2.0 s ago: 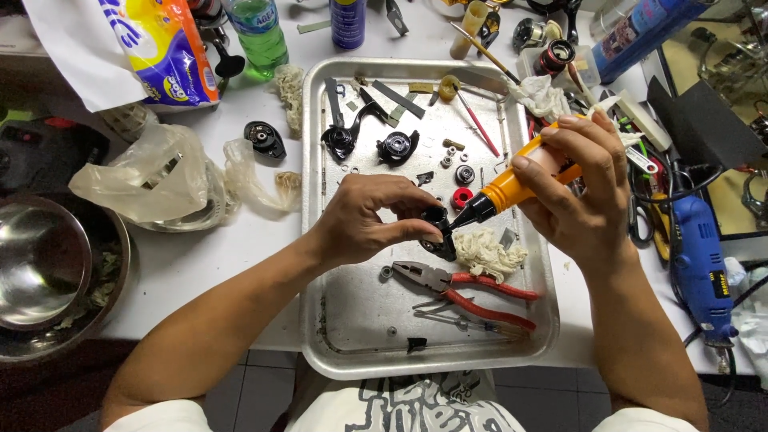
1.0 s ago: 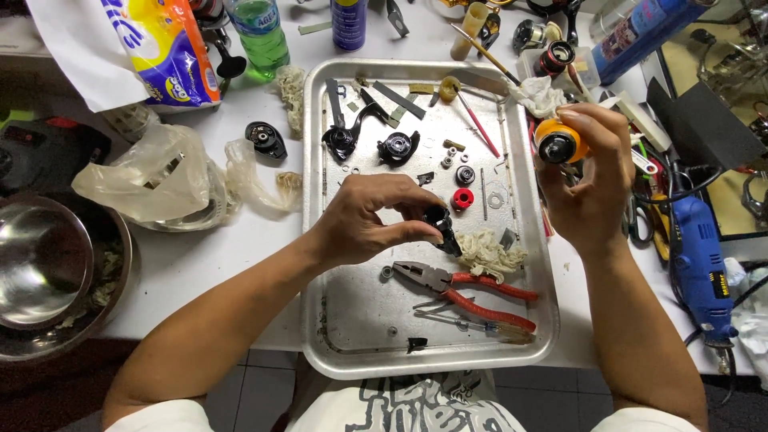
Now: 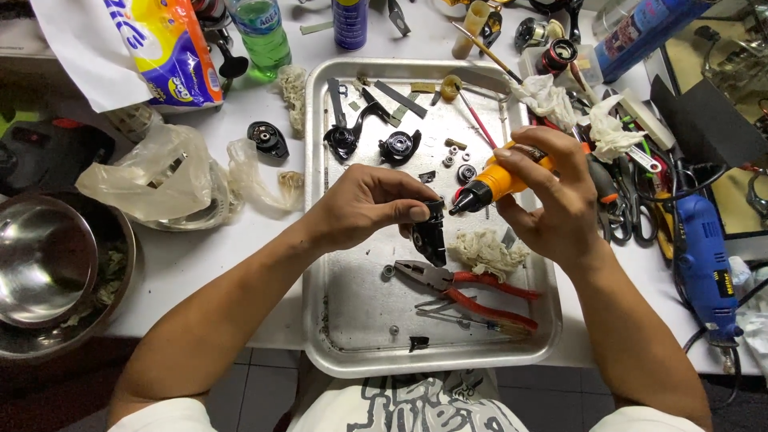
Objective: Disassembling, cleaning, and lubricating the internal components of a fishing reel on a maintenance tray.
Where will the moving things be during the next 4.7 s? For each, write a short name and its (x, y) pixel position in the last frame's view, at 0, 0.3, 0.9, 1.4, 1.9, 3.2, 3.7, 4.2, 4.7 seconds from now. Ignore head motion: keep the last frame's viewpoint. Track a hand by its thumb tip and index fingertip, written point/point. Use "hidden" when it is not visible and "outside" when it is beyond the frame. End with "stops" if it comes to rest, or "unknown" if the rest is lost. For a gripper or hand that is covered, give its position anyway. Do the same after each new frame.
orange oil bottle with black nozzle: (506, 176) (506, 176) (495, 180) (496, 178) (496, 178) (487, 189) (486, 192) (454, 212) (457, 218)
black fishing reel body housing: (427, 233) (430, 219) (418, 211) (420, 211) (420, 208) (419, 227) (426, 189) (428, 166) (439, 167)
left hand: (426, 214)/(437, 200) (437, 228)/(439, 197) (424, 219)/(427, 199) (423, 213)/(428, 197) (430, 213)/(430, 183) (435, 208)/(436, 195) (416, 184)/(423, 157) (403, 188)/(404, 154) (419, 204)/(404, 174)
right hand: (501, 180)/(497, 152) (506, 178)/(504, 148) (498, 177)/(489, 154) (505, 173)/(494, 150) (497, 176)/(499, 149) (479, 210)/(482, 171) (479, 210)/(485, 172) (450, 233)/(451, 197) (453, 244)/(446, 199)

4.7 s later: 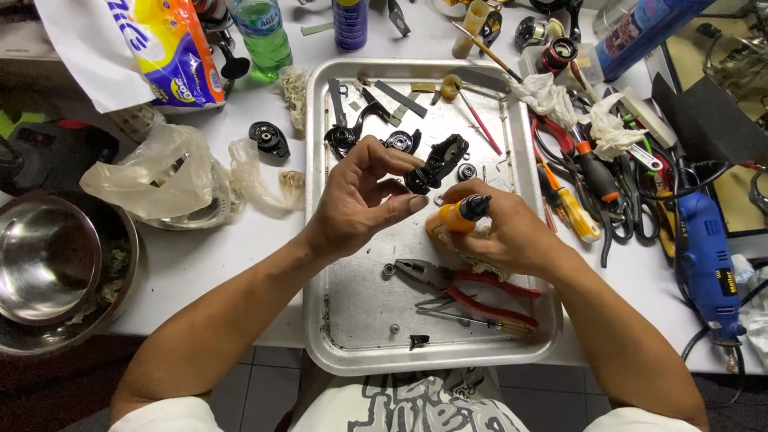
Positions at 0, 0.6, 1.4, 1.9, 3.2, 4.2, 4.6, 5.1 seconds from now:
orange oil bottle with black nozzle: (456, 216) (456, 216) (502, 197) (500, 198) (508, 195) (511, 192) (514, 190) (518, 190)
black fishing reel body housing: (437, 164) (439, 167) (426, 155) stops
right hand: (452, 241)/(446, 197) (452, 241)/(446, 199) (493, 205)/(491, 157) (491, 211)/(489, 161) (508, 210)/(509, 148) (515, 208)/(512, 142) (518, 206)/(516, 141) (520, 210)/(518, 142)

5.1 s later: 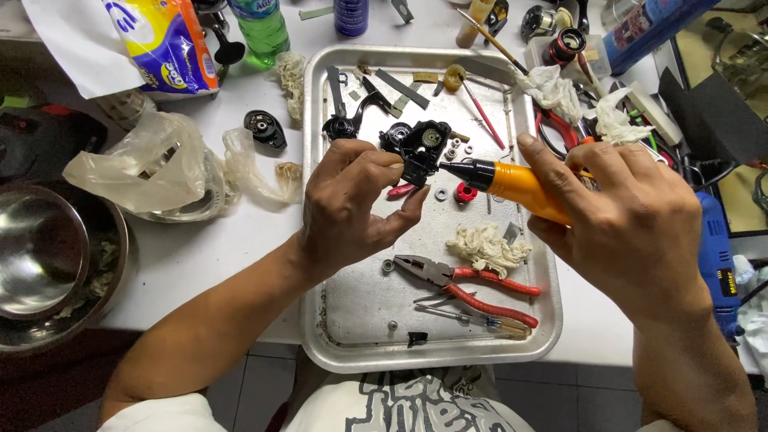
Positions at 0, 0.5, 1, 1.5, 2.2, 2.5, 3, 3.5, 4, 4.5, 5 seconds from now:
orange oil bottle with black nozzle: (523, 188) (519, 191) (520, 190) (525, 196) (519, 196) (523, 196) (519, 198) (478, 191) (441, 217) (461, 230) (461, 230)
black fishing reel body housing: (425, 150) (425, 150) (424, 152) (425, 149) (425, 149) (424, 148) (425, 147) (402, 118) (430, 151) (461, 211) (447, 202)
left hand: (425, 190)/(396, 180) (424, 192)/(396, 181) (424, 191)/(395, 180) (426, 191)/(397, 180) (423, 191)/(395, 180) (425, 191)/(396, 180) (423, 191)/(394, 179) (397, 158)/(368, 144) (417, 192)/(400, 177) (439, 246)/(418, 224) (446, 238)/(411, 234)
right hand: (525, 208)/(526, 138) (519, 201)/(517, 139) (524, 195)/(517, 137) (532, 211)/(520, 145) (519, 209)/(513, 144) (528, 214)/(520, 144) (528, 211)/(513, 145) (465, 224)/(461, 178) (449, 249)/(435, 199) (476, 245)/(518, 213) (483, 208)/(475, 187)

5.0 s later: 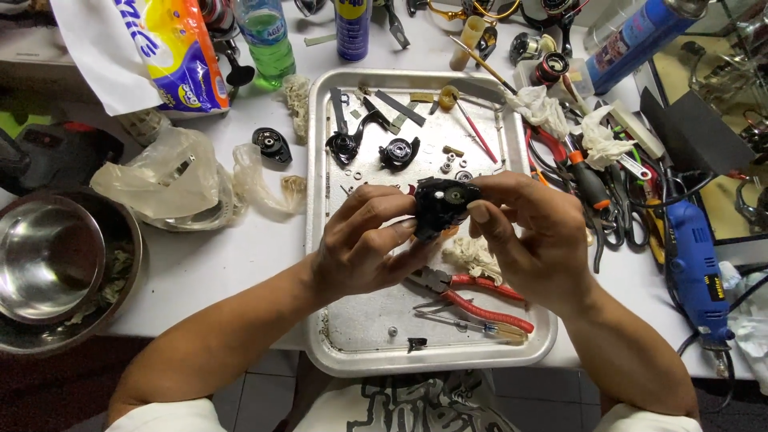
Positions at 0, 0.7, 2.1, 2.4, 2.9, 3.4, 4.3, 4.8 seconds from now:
black fishing reel body housing: (443, 205) (439, 225) (433, 247) (436, 240) (432, 270) (435, 280) (433, 275) (437, 273)
left hand: (442, 239)/(410, 233) (429, 239)/(427, 198) (453, 276)/(465, 209) (449, 253)/(469, 202) (448, 284)/(449, 248) (445, 294)/(463, 254) (444, 299)/(451, 259) (446, 295)/(447, 261)
right hand: (475, 209)/(468, 191) (458, 212)/(449, 211) (454, 260)/(453, 255) (454, 251)/(452, 240) (448, 274)/(445, 267) (454, 272)/(449, 274) (452, 282)/(452, 273) (442, 286)/(455, 272)

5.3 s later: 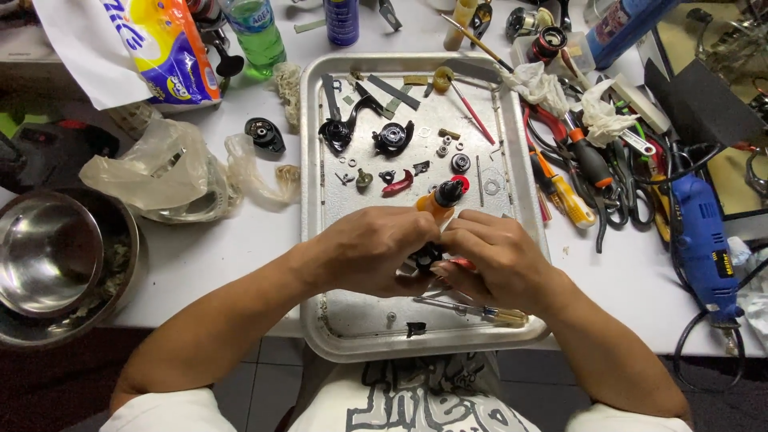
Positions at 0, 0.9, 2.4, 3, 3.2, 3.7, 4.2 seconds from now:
left hand: (433, 274)/(434, 242) (430, 277)/(433, 239) (439, 275)/(436, 230) stops
right hand: (436, 261)/(439, 254) (433, 263)/(438, 249) (432, 261)/(449, 249) (433, 257)/(454, 256) (429, 264)/(455, 255) (422, 279)/(434, 251) (432, 269)/(454, 259)

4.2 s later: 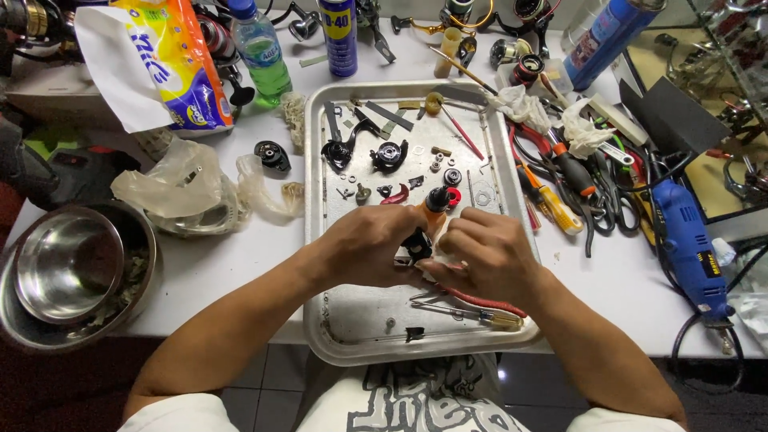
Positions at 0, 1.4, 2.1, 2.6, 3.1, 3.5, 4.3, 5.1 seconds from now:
right hand: (423, 263)/(444, 256) (418, 269)/(433, 247) (433, 258)/(435, 254) (429, 256)/(437, 248) (416, 257)/(429, 244) (435, 244)/(430, 250) (436, 247)/(429, 251) (435, 249)/(434, 257)

